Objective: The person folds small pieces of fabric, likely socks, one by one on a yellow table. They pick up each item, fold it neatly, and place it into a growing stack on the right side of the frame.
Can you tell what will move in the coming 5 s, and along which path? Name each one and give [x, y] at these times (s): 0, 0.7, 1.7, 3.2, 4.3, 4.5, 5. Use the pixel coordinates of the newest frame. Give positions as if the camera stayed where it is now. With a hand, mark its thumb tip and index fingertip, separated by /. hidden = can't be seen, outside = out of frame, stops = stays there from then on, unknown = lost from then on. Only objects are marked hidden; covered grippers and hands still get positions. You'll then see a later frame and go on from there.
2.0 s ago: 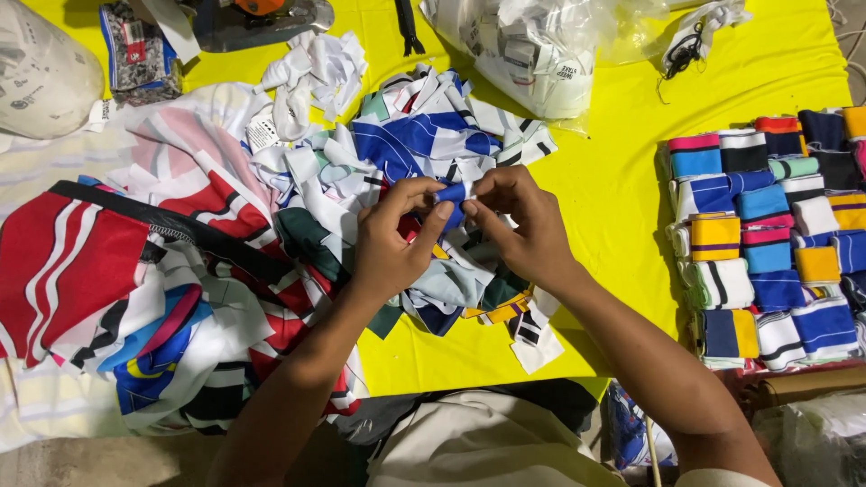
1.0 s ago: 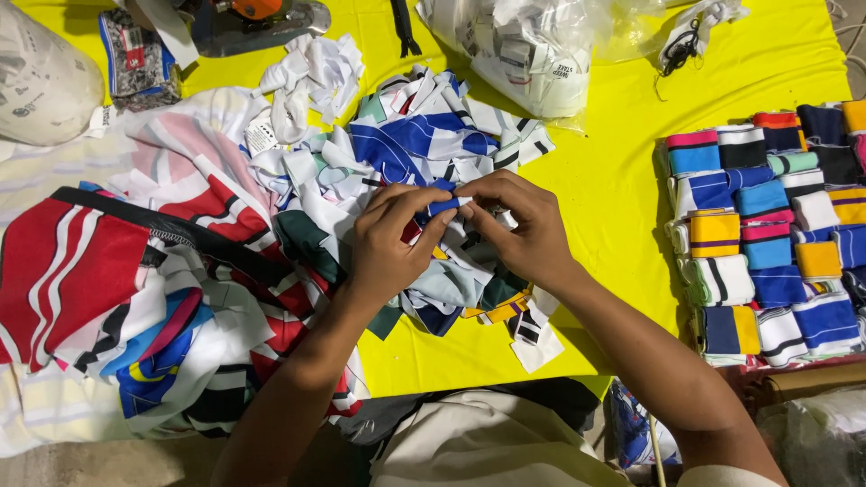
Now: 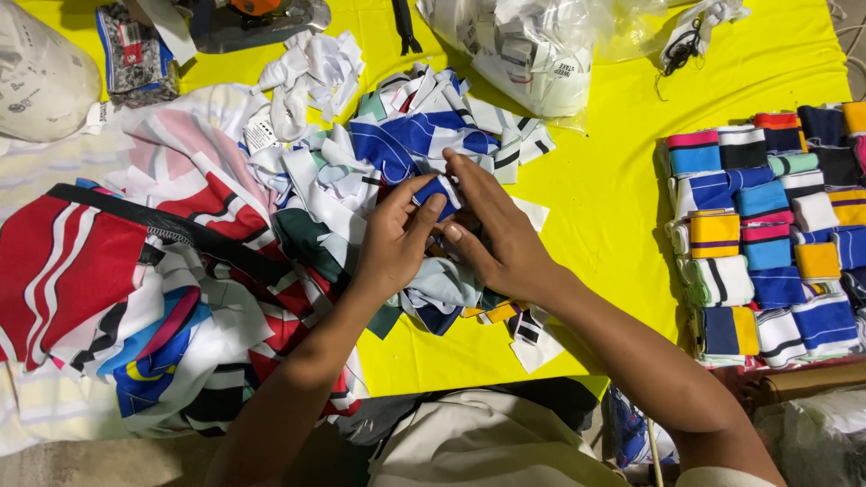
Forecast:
blue and white fabric strip: [436, 195] [443, 203] [481, 237] [853, 201] hidden hidden hidden
mint green fabric strip with black stripe: hidden hidden [480, 201] [480, 201] [480, 201] [480, 201] [483, 149]
left hand: [434, 198]/[441, 178] [442, 202]/[447, 187] [476, 243]/[474, 232] [841, 197]/[832, 196] [499, 198]/[503, 176] [439, 214]/[440, 195] [418, 188]/[409, 182]
right hand: [448, 230]/[450, 157] [440, 240]/[442, 183] [500, 246]/[483, 226] [861, 206]/outside [608, 192]/[604, 172] [479, 228]/[473, 194] [487, 153]/[484, 138]

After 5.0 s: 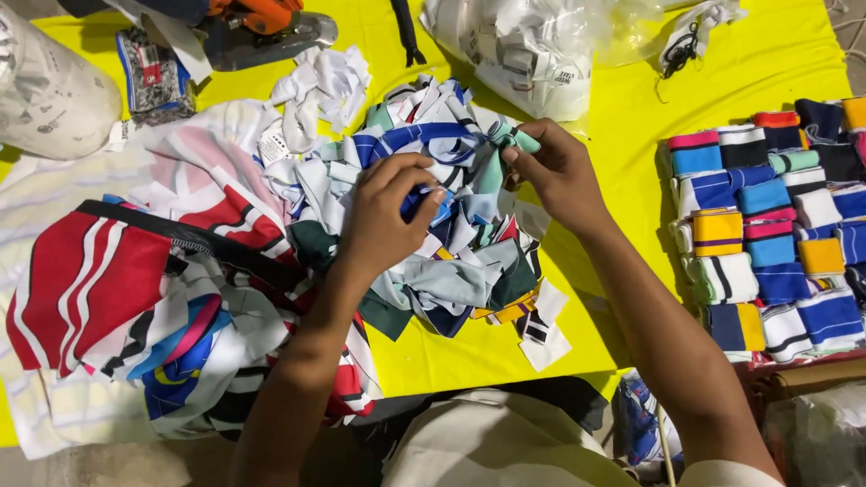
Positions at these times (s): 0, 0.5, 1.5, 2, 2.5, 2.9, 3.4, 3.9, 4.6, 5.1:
mint green fabric strip with black stripe: [502, 153] [478, 178] [422, 178] [467, 159] [515, 128] [426, 194] [432, 193] [451, 181] [443, 182] [443, 181]
left hand: [442, 192]/[433, 187] [477, 216]/[458, 217] [398, 179]/[394, 142] [430, 179]/[420, 162] [403, 182]/[385, 194] [420, 184]/[431, 167] [432, 205]/[431, 151] [446, 209]/[454, 172] [451, 217]/[440, 170] [453, 218]/[437, 164]
right hand: [506, 157]/[504, 142] [485, 186]/[479, 167] [454, 231]/[438, 197] [558, 145]/[533, 158] [638, 97]/[625, 104] [496, 171]/[492, 130] [453, 230]/[429, 230] [467, 204]/[460, 207] [467, 206]/[465, 181] [479, 205]/[480, 192]

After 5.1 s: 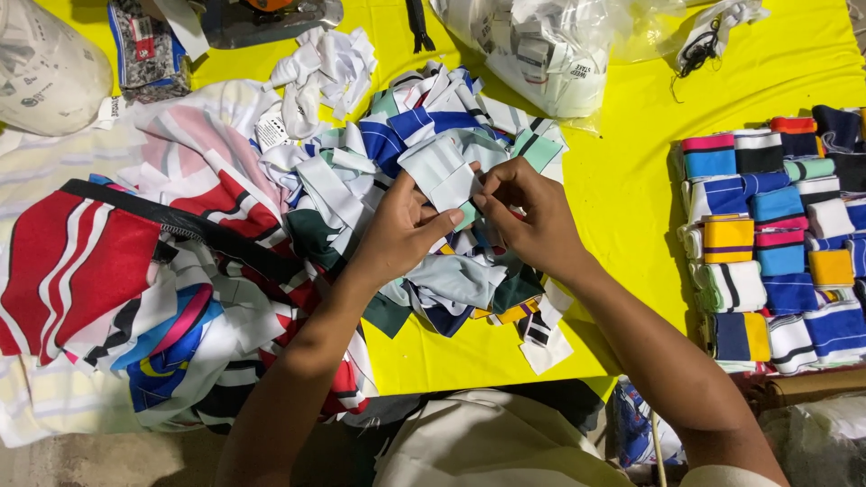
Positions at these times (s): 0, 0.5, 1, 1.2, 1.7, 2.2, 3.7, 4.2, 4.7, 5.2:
mint green fabric strip with black stripe: [448, 174] [453, 181] [456, 192] [469, 206] [470, 187] [466, 185] [472, 196] [463, 191] [467, 196] [469, 202]
left hand: [458, 213]/[442, 157] [446, 200]/[443, 161] [446, 202]/[444, 161] [450, 204]/[454, 176] [441, 198]/[442, 169] [452, 199]/[436, 156] [464, 209]/[452, 190] [455, 197]/[453, 188] [457, 201]/[460, 191] [462, 210]/[454, 202]
right hand: [484, 200]/[486, 187] [499, 212]/[470, 191] [484, 200]/[463, 184] [486, 200]/[470, 194] [495, 181]/[484, 195] [493, 184]/[483, 189] [494, 187]/[481, 172] [481, 203]/[472, 175] [480, 200]/[472, 183] [490, 197]/[476, 181]

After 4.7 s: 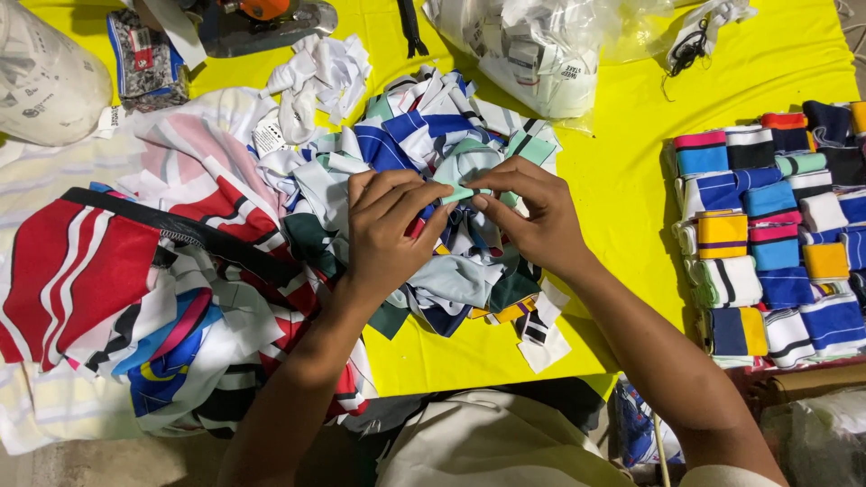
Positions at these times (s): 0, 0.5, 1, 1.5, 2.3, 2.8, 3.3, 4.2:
left hand: [451, 199]/[454, 190] [457, 209]/[449, 201] [458, 208]/[446, 167] [461, 208]/[464, 195] [461, 205]/[462, 190] stops
right hand: [475, 199]/[466, 182] [485, 195]/[470, 180] [478, 200]/[472, 158] [481, 198]/[473, 175] [474, 210]/[469, 189] [480, 206]/[471, 195] [489, 211]/[484, 193] [477, 207]/[472, 176]

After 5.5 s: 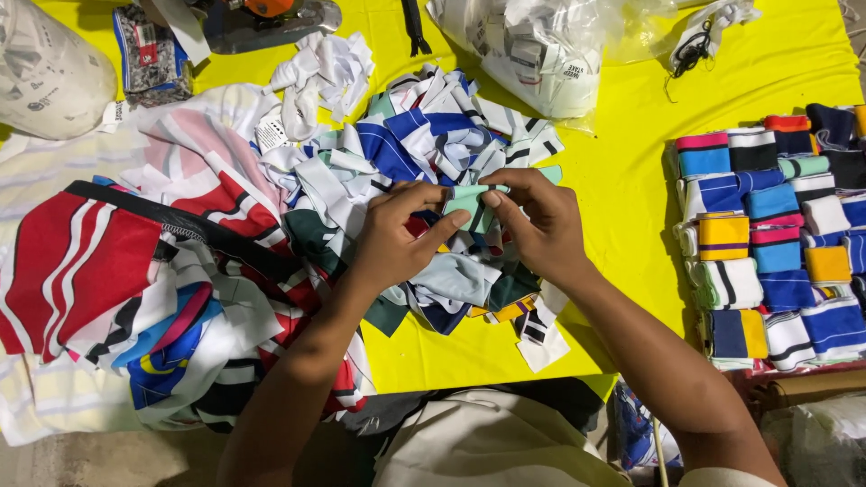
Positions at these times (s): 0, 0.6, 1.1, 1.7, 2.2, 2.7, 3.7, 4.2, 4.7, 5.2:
mint green fabric strip with black stripe: [472, 204] [467, 193] [457, 188] [459, 185] [460, 199] [474, 206] [502, 213] [469, 234] [467, 210] [461, 199]
left hand: [464, 213]/[458, 204] [452, 200]/[445, 187] [442, 193]/[442, 181] [448, 200]/[420, 145] [452, 201]/[458, 189] [472, 231]/[468, 203] [368, 184]/[393, 164] [407, 182]/[439, 170] [462, 216]/[464, 190] [451, 205]/[456, 186]
right hand: [494, 196]/[484, 175] [494, 195]/[482, 164] [492, 208]/[484, 158] [476, 212]/[469, 182] [486, 209]/[478, 193] [508, 199]/[502, 181] [584, 173]/[578, 157] [487, 209]/[474, 197] [493, 191]/[481, 162] [478, 211]/[466, 179]

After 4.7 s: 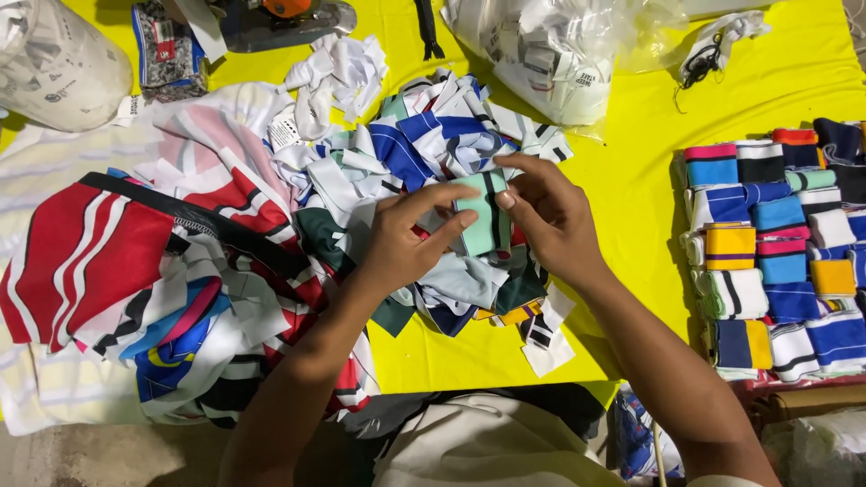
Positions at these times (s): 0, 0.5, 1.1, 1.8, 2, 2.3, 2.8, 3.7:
right hand: [507, 193]/[497, 164] [491, 212]/[481, 180] [497, 201]/[484, 184] [498, 202]/[496, 177] [486, 212]/[485, 180] [486, 211]/[479, 179] [492, 202]/[485, 186] [498, 193]/[499, 180]

